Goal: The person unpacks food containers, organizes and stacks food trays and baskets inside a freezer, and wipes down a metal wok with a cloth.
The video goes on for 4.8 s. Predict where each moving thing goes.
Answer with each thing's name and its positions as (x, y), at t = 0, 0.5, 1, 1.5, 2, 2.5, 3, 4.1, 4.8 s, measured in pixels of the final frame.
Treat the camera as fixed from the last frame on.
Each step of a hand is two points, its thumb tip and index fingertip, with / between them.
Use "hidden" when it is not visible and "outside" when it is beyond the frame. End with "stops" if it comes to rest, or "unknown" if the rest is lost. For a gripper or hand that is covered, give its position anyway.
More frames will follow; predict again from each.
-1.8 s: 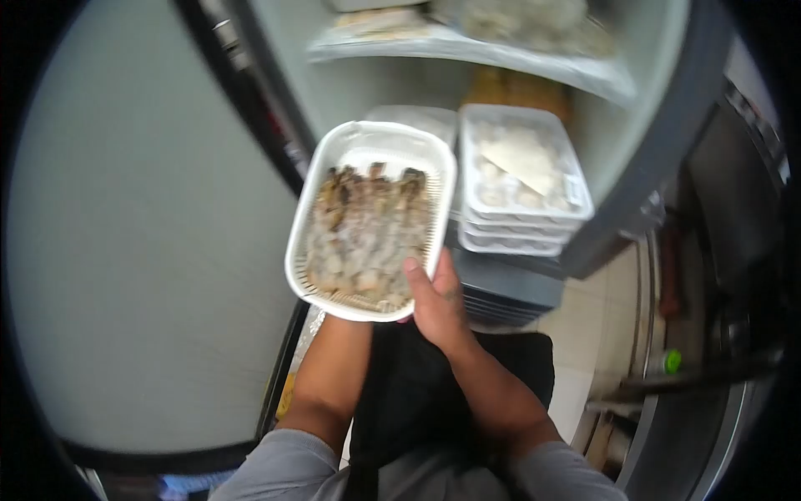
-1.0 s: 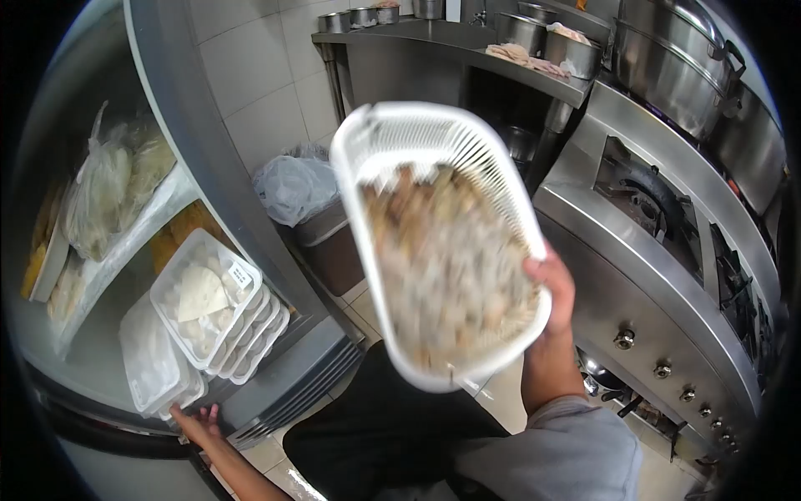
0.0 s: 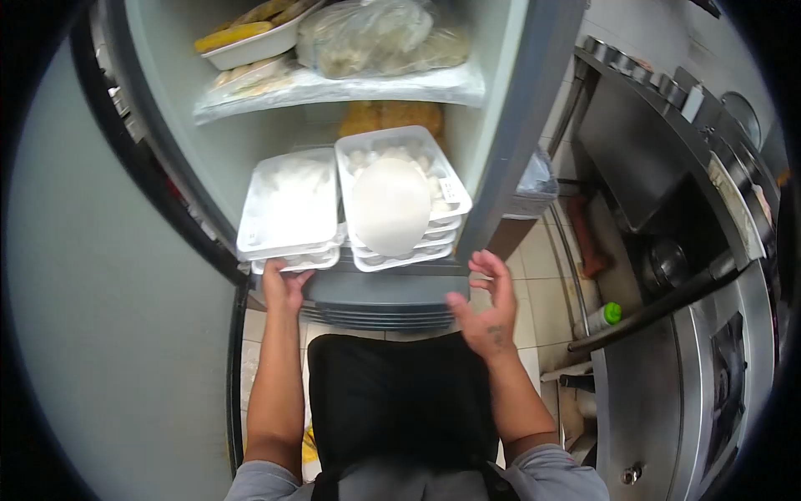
white lidded dumpling tray: (290, 203) (265, 258) (275, 236) (338, 184) (330, 163) (260, 176) (278, 170) (303, 132) (292, 134)
stack of white dumpling trays: (400, 198) (398, 193) (411, 192) (386, 225) (354, 268) (300, 264) (322, 218) (296, 207) (287, 198)
left hand: (281, 261)/(280, 247) (249, 329)/(245, 298) (243, 332)/(246, 285) (309, 280)/(312, 240) (298, 232)/(268, 224) (231, 241)/(194, 236) (259, 201)/(228, 178) (302, 158)/(264, 155) (293, 154)/(254, 140)
right hand: (454, 291)/(489, 253) (406, 267)/(452, 226) (406, 251)/(428, 215) (429, 228)/(444, 191) (404, 206)/(394, 183) (333, 217)/(339, 178) (298, 286)/(331, 214) (329, 229)/(334, 196) (309, 171)/(347, 121)

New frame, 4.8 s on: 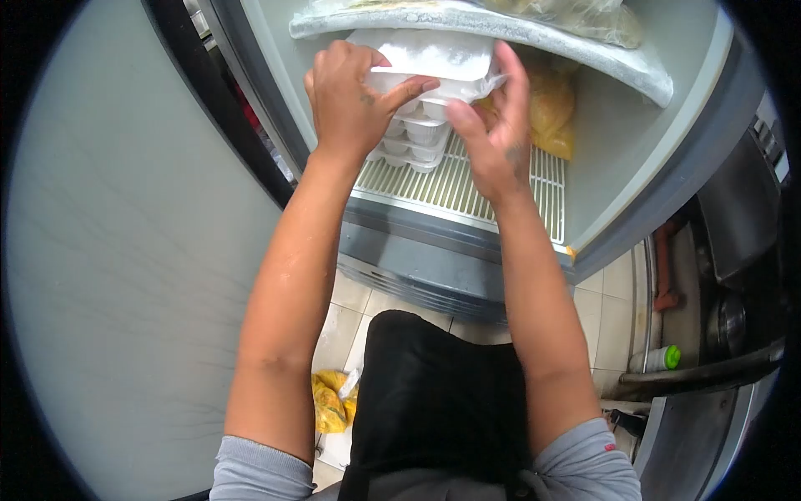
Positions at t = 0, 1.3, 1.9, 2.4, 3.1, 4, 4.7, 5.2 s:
white lidded dumpling tray: (428, 58) (421, 78) (542, 254) (517, 243) (512, 229) (510, 186) (511, 182) (509, 177)
stack of white dumpling trays: (413, 135) (413, 139) (404, 100) (425, 95) (414, 72) (420, 69) (426, 73) (435, 59)
left hand: (422, 85)/(372, 57) (429, 128)/(333, 96) (386, 72)/(324, 58) (449, 125)/(390, 56) (451, 116)/(384, 88) (463, 123)/(412, 89) (434, 108)/(432, 106) (442, 69)/(403, 55)
right hand: (448, 107)/(500, 61) (460, 126)/(509, 124) (571, 329)/(603, 320) (536, 312)/(556, 303) (530, 301)/(545, 290) (521, 249)/(541, 237) (522, 237)/(541, 230) (522, 235)/(540, 227)

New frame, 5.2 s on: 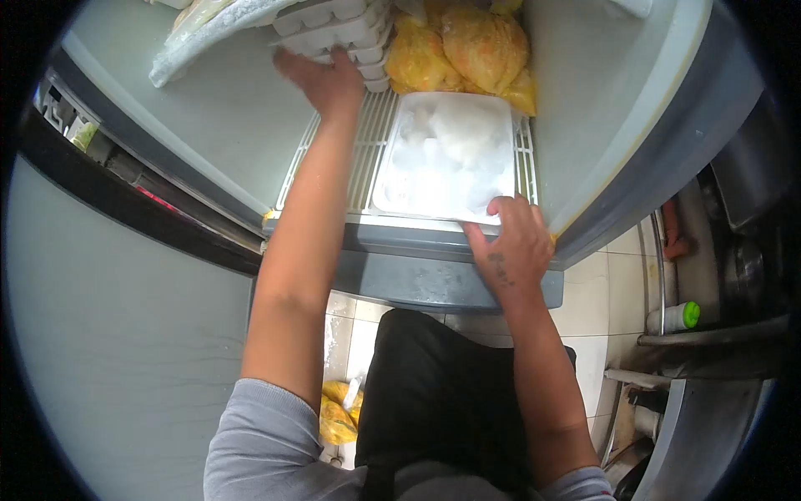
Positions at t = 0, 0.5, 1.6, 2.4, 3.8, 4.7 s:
stack of white dumpling trays: (340, 38) (341, 49) (326, 60) (326, 60) hidden hidden
left hand: (345, 48)/(299, 47) (364, 83)/(319, 54) (342, 171)/(317, 166) (349, 182)/(325, 170) (348, 272)/(319, 242) outside
right hand: (478, 226)/(497, 214) (480, 226)/(496, 215) outside (408, 212)/(428, 181) (490, 268)/(489, 242) unknown

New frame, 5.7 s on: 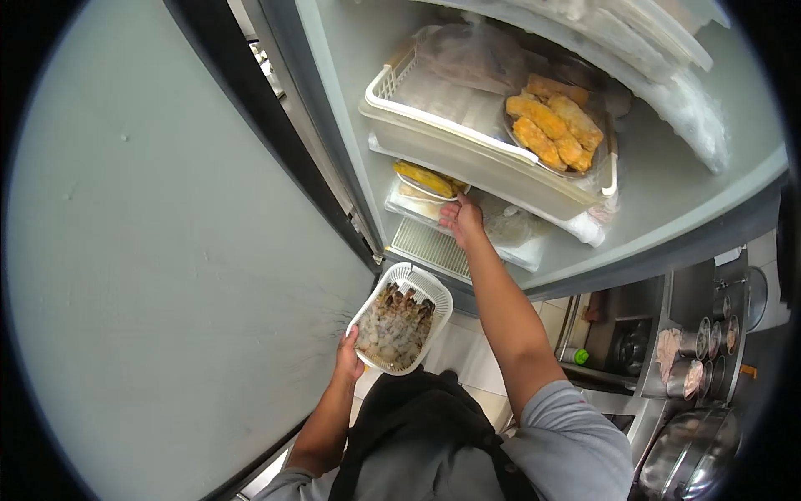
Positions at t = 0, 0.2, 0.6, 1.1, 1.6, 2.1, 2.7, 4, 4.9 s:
white plastic basket of shrimp: (399, 319) (399, 323) (394, 331) (385, 364) (387, 369) (404, 313) (425, 233) stops
white tray of yellow rolls: (428, 180) (428, 182) (436, 184) (431, 310) (427, 260) (428, 238) (428, 238) (428, 238) hidden
grey freezer door: (163, 263) (163, 263) (163, 263) (163, 263) (163, 263) (163, 263) (163, 263) (163, 263) (279, 430)
left hand: (354, 327)/(365, 321) (355, 329)/(365, 325) (353, 336)/(363, 332) (358, 363)/(367, 359) (351, 381)/(362, 376) (367, 325)/(379, 319) (407, 223)/(400, 229) (348, 403)/(347, 404) (319, 480)/(301, 465)
right hand: (460, 195)/(449, 201) (456, 190)/(447, 194) (453, 203)/(444, 201) (463, 345)/(450, 339) (438, 287)/(434, 286) (449, 282)/(441, 284) (502, 365)/(500, 368) (495, 375)/(497, 372) (384, 458)/(393, 430)

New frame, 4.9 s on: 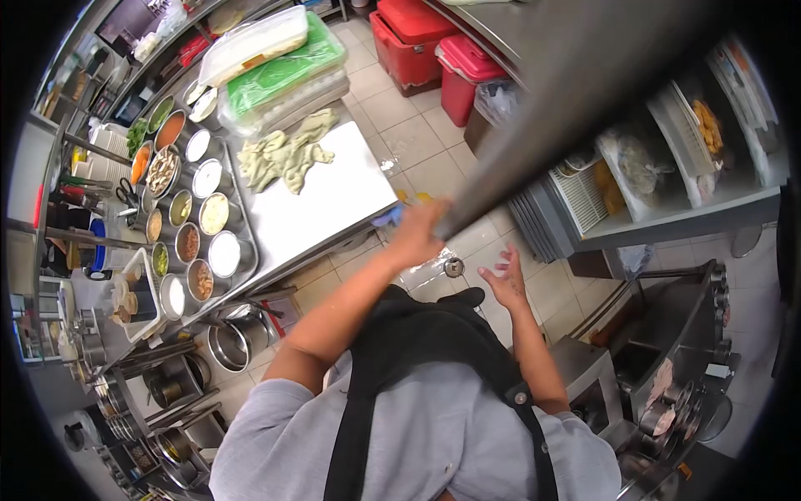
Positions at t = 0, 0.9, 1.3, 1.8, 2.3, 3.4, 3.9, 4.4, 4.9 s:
grey freezer door: (576, 100) (613, 87) (613, 87) hidden hidden hidden hidden hidden hidden
left hand: (436, 237)/(444, 201) (397, 210)/(403, 195) (372, 234)/(366, 221) (362, 378)/(365, 380) (377, 400)/(381, 399) (457, 330)/(458, 334) (489, 358)/(492, 358) (493, 352)/(493, 358) (440, 405)/(434, 395)
right hand: (485, 270)/(508, 248) (637, 236)/(640, 240) (545, 197)/(545, 203) (457, 189)/(470, 188) (361, 269)/(357, 252) (439, 252)/(445, 246) (427, 277)/(431, 271) (429, 258)/(432, 252) (430, 262)/(432, 255)

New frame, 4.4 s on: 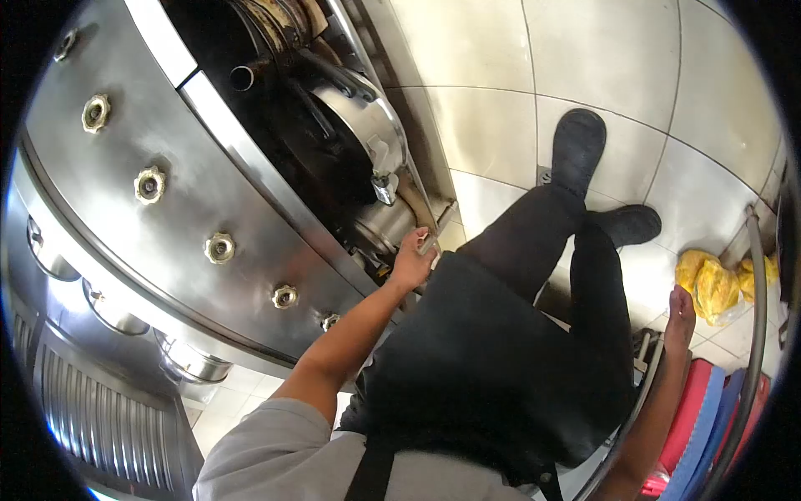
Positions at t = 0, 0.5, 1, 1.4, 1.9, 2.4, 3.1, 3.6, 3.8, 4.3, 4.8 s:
large metal wok: hidden hidden (270, 64) (214, 28) (127, 480) hidden (76, 375) (38, 306) (35, 296) (34, 298) (36, 268)
left hand: (433, 248)/(425, 233) (311, 143)/(344, 129) (237, 72)/(240, 60) (281, 124)/(290, 106) (390, 469)/(400, 471) outside (135, 406)/(133, 405) (33, 312)/(34, 300) unknown
right hand: (676, 291)/(676, 289) (671, 297)/(673, 294) (688, 300)/(687, 303) (677, 319)/(678, 317) (621, 435)/(626, 423) unknown

